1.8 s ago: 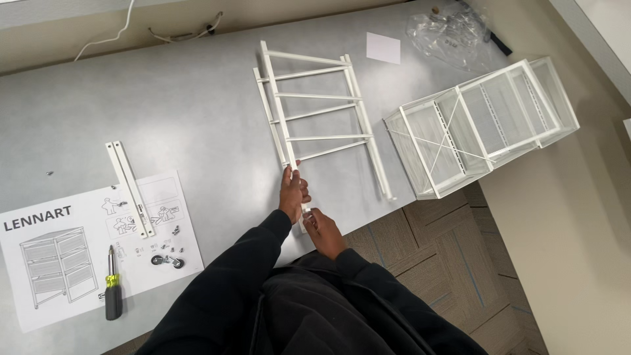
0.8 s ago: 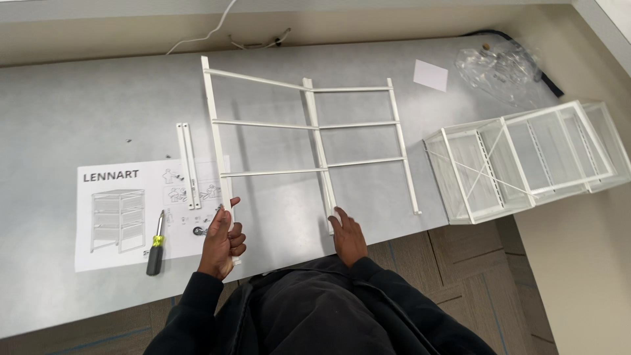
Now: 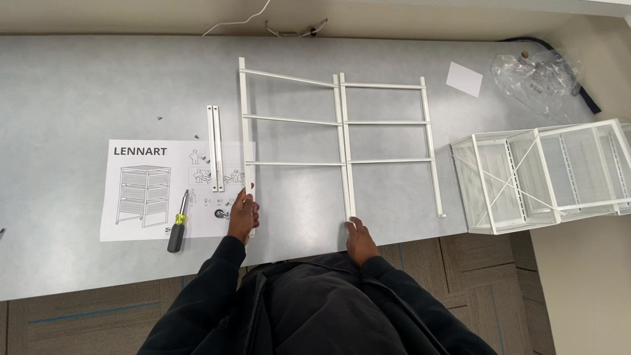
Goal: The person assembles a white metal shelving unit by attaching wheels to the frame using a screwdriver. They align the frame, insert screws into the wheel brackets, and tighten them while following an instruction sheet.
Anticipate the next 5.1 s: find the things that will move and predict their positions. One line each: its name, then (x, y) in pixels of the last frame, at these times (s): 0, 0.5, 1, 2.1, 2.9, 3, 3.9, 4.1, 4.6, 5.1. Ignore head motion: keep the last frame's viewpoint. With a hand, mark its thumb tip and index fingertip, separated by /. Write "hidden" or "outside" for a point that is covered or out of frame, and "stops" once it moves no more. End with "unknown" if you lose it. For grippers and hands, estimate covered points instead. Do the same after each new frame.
white ladder-shaped side frame: (296, 144) (309, 148) stops
short white metal bar: (212, 149) (212, 149) (212, 149) (212, 153) (316, 201) (309, 202) (276, 218) (272, 227) (273, 237) (269, 237)
short white metal bar: (218, 149) (218, 149) (218, 149) (218, 149) (218, 149) (218, 149) (218, 149) (218, 149) (224, 145) (231, 146)
left hand: (249, 196)/(252, 184) (276, 205)/(260, 190) (272, 205)/(263, 188) (218, 192)/(213, 185) (286, 238)/(283, 229) (276, 235)/(273, 230) (237, 224)/(233, 221) (238, 225)/(236, 221) (235, 187)/(227, 179) (245, 179)/(239, 176)
right hand: (350, 238)/(346, 224) (360, 238)/(361, 226) (356, 241)/(359, 234) (349, 246)/(351, 240) (298, 214)/(296, 213) (294, 215)/(292, 213) (272, 225)/(269, 223) (268, 231)/(266, 232) (278, 237)/(276, 227) (321, 242)/(316, 236)

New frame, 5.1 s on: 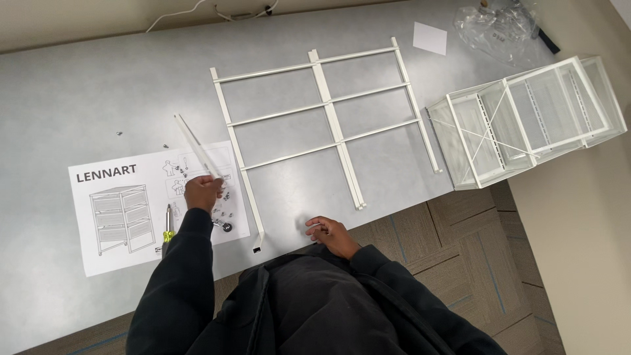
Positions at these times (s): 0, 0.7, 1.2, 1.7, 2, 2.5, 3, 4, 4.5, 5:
short white metal bar: (198, 150) (376, 182) (395, 200) (394, 210) (392, 210) (382, 205) (387, 202) stops
left hand: (221, 181)/(215, 179) (271, 192)/(272, 179) (220, 214)/(220, 206) (224, 210)/(223, 208) (225, 213)/(223, 210) (213, 206)/(215, 201) (223, 207)/(219, 202) (220, 225)/(217, 223) (215, 219)/(215, 217) (215, 226)/(213, 222)
right hand: (313, 230)/(307, 225) (330, 189)/(321, 180) (375, 204)/(370, 197) (378, 212)/(372, 207) (376, 211)/(372, 206) (368, 209)/(368, 204) (332, 236)/(325, 229) (299, 250)/(294, 243) (339, 236)/(325, 222) (386, 176)/(381, 165)

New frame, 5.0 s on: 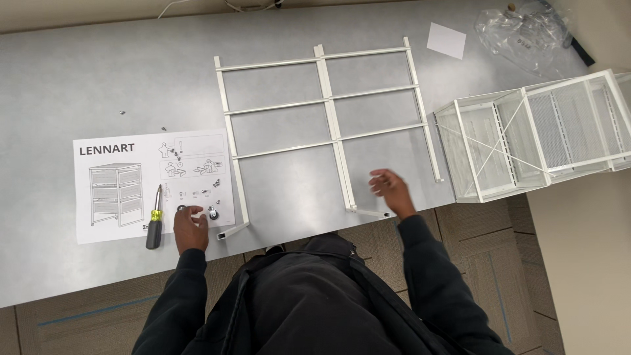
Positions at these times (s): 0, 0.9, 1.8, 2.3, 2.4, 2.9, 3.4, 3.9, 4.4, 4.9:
white ladder-shaped side frame: (377, 113) (377, 115) (409, 109) (397, 111) (399, 110) (420, 117) (437, 107) (415, 94) (302, 73) (298, 48)
left hand: (202, 216)/(200, 211) (237, 258)/(237, 254) (329, 201)/(329, 197) (361, 170)/(356, 161) (358, 166)/(360, 158) (384, 170)/(390, 161) (437, 206)/(432, 180) (389, 173)/(364, 147) (279, 165)/(288, 176) (215, 191)/(227, 207)
right hand: (377, 184)/(373, 172) (349, 214)/(347, 209) (382, 201)/(382, 196) (410, 194)/(408, 190) (435, 185)/(432, 180) (417, 161)/(392, 154) (446, 136)/(433, 138) (471, 272)/(451, 250) (493, 208)/(464, 194) (434, 124)/(411, 132)

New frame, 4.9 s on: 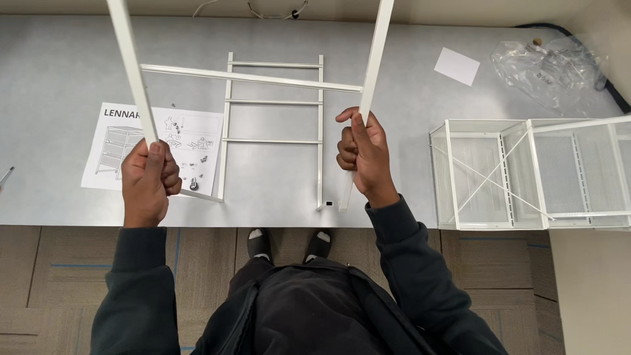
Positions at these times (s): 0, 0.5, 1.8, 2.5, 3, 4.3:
white ladder-shaped side frame: (256, 35) (249, 40) (261, 66) (264, 87) (273, 84) (297, 87)
black and yellow screwdriver: (146, 179) (146, 179) (146, 179) (146, 179) (146, 179) (161, 182)
left hand: (155, 140)/(167, 158) (154, 141)/(166, 156) (177, 148)/(184, 157) (192, 160)/(198, 163) (206, 162)/(213, 161) (168, 195)/(157, 187)
right hand: (359, 113)/(342, 120) (345, 111)/(333, 121) (329, 121)/(320, 129) (328, 129)/(320, 136) (338, 123)/(332, 130) (352, 156)/(355, 148)

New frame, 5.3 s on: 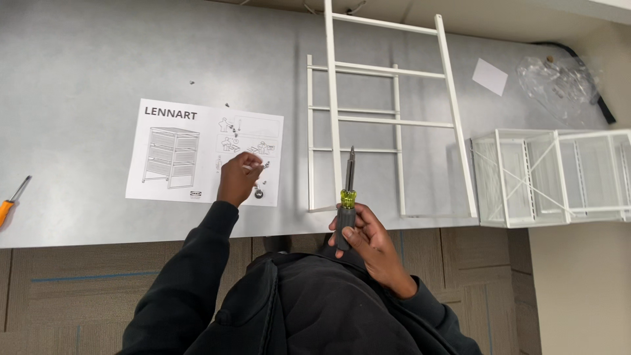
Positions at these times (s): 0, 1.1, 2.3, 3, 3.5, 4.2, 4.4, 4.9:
black and yellow screwdriver: (347, 200) (388, 278) (412, 322) (390, 293) (383, 290) (373, 284) (364, 279) (357, 273)
small metal screw: (263, 166) (308, 218) (335, 232) (329, 227) (333, 224) (331, 218) (330, 213) (331, 210)
left hand: (261, 168)/(261, 163) (308, 216)/(310, 211) (333, 231)/(333, 227) (328, 222)/(329, 223) (334, 219)/(333, 221) (329, 212)/(332, 211) (327, 213)/(333, 209) (329, 212)/(337, 215)
right hand: (346, 229)/(338, 205) (368, 290)/(357, 266) (378, 309)/(368, 278) (356, 289)/(365, 267) (359, 285)/(354, 268) (354, 279)/(351, 273) (350, 277)/(346, 272) (343, 273)/(342, 266)

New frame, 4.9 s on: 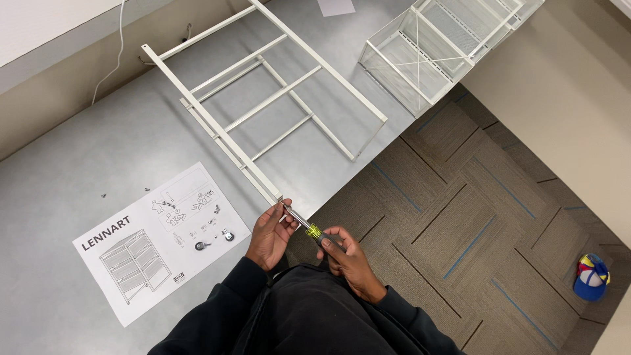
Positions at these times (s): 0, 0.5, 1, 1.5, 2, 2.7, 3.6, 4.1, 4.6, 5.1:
left hand: (281, 205)/(291, 202) (281, 203)/(292, 201) (269, 184)/(264, 170) (283, 188)/(272, 169) (285, 192)/(274, 171) (284, 196)/(274, 175) stops
right hand: (325, 240)/(323, 236) (319, 240)/(317, 236) (307, 251)/(315, 236) (310, 248)/(319, 240) (321, 244)/(316, 245) (328, 245)/(322, 247) (319, 253)/(324, 250) (320, 254)/(324, 248) (322, 246)/(321, 250) (314, 249)/(324, 247)

